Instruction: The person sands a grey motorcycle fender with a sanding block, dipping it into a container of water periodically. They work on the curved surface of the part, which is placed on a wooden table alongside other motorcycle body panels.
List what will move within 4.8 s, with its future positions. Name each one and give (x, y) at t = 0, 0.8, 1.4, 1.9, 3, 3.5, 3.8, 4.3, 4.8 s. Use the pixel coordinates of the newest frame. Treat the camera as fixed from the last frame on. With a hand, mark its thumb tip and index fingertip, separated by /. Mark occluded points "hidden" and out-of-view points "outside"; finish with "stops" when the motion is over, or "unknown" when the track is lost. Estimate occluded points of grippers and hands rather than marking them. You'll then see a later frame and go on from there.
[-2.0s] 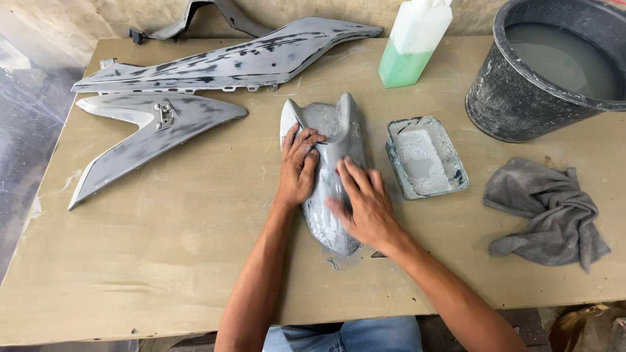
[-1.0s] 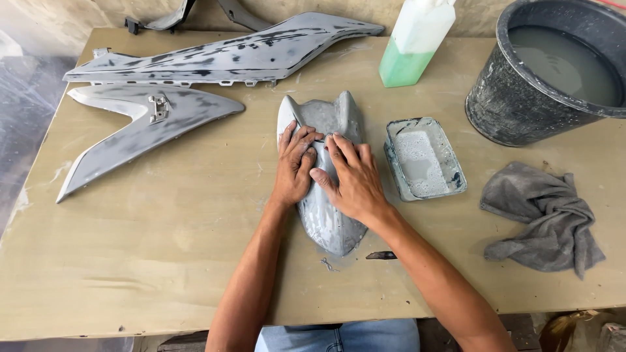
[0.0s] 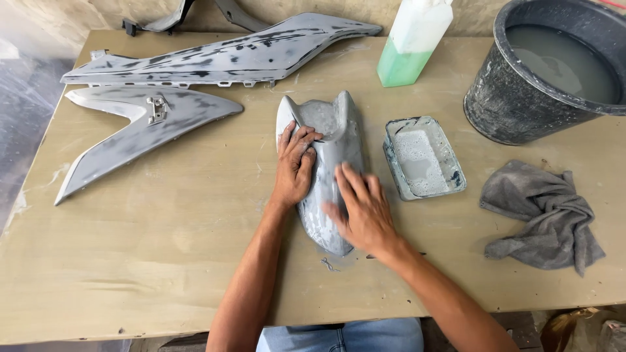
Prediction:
small folded red-grey sandpaper: hidden (335, 142) (418, 140) (407, 164) (408, 138) (344, 148) (336, 155) (328, 155) (341, 176)
left hand: (311, 151)/(322, 136) (312, 151)/(325, 137) (312, 149)/(324, 136) (313, 149)/(325, 136) (312, 150)/(324, 136) (320, 151)/(325, 138) (333, 156)/(331, 157) (326, 149)/(327, 162) (319, 148)/(326, 136)
right hand: (324, 204)/(336, 169) (329, 162)/(333, 139) (418, 146)/(420, 130) (419, 177)/(403, 154) (414, 146)/(409, 132) (350, 145)/(347, 134) (340, 147)/(341, 144) (336, 161)/(333, 156) (351, 193)/(334, 183)

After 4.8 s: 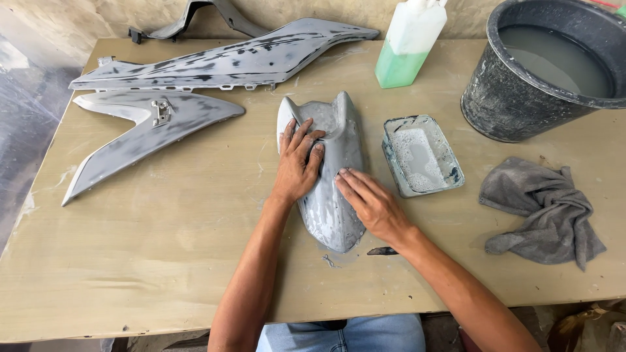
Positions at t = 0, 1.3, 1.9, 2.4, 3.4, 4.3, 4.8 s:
small folded red-grey sandpaper: (340, 174) (332, 137) (339, 150) (335, 143) (338, 145) stops
right hand: (351, 190)/(334, 180) (337, 147)/(329, 136) (343, 165)/(333, 152) (342, 156)/(330, 145) (345, 160)/(333, 149) (346, 164)/(334, 152) (349, 163)/(333, 150)

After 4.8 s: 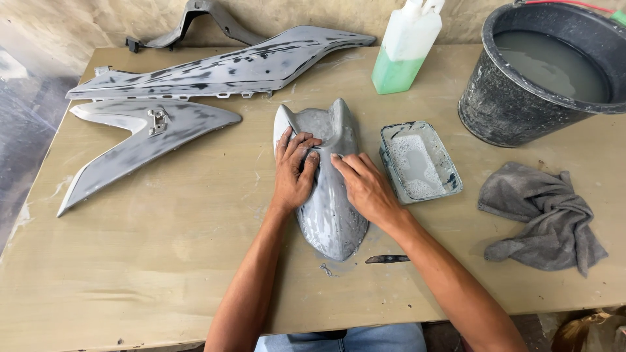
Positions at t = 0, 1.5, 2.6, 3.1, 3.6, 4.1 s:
small folded red-grey sandpaper: (335, 156) (337, 165) (333, 185) (330, 166) (328, 149) (327, 154)
right hand: (347, 171)/(330, 158) (349, 181)/(332, 167) (348, 192)/(330, 191) (345, 176)/(326, 173) (341, 160)/(321, 155) (339, 163)/(322, 160)

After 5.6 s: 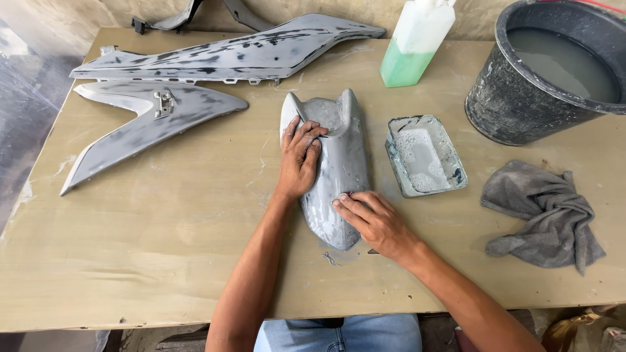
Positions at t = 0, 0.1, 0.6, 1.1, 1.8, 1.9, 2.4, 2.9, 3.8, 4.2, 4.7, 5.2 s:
small folded red-grey sandpaper: (341, 198) (338, 185) (340, 199) (345, 202) (354, 202) (355, 200) (343, 199) (341, 203) (335, 177) (339, 200) (343, 209) (336, 202)
right hand: (350, 209)/(334, 204) (351, 195)/(333, 192) (345, 206)/(337, 201) (349, 199)/(350, 201) (353, 205)/(353, 196) (353, 203)/(349, 186) (349, 200)/(344, 193) (341, 202)/(349, 202) (334, 176)/(344, 180) (339, 195)/(351, 200) (341, 209)/(354, 211) (333, 199)/(347, 202)

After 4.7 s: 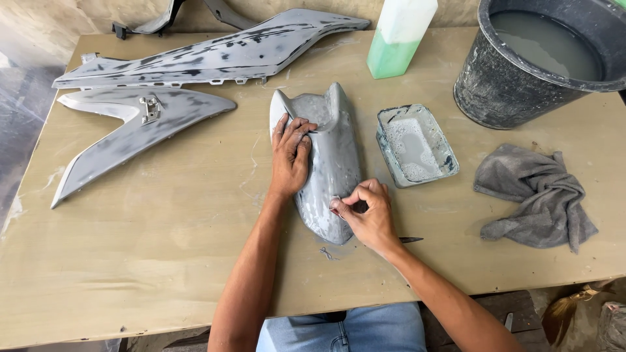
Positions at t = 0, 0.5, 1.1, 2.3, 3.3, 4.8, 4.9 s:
small folded red-grey sandpaper: (335, 205) (328, 199) (330, 198) (332, 173) (338, 184) (334, 171) (332, 165)
right hand: (334, 204)/(347, 206) (325, 195)/(339, 198) (326, 196)/(342, 196) (324, 203)/(325, 174) (338, 199)/(328, 186) (336, 183)/(329, 170) (335, 180)/(327, 167)

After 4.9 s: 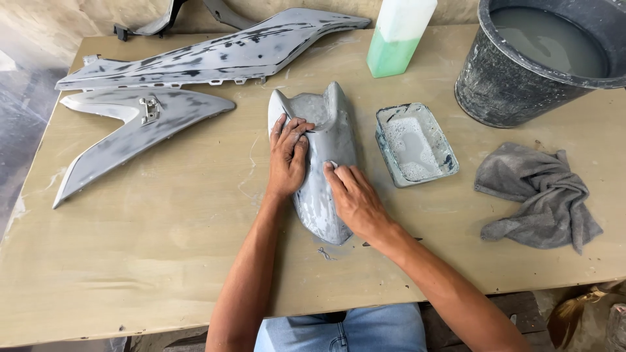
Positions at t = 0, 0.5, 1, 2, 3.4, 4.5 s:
small folded red-grey sandpaper: (331, 165) (328, 169) (330, 178) (331, 203) (327, 172) (330, 201)
right hand: (333, 180)/(326, 167) (332, 183)/(323, 169) (338, 191)/(325, 179) (339, 216)/(330, 213) (336, 183)/(324, 181) (340, 209)/(326, 210)

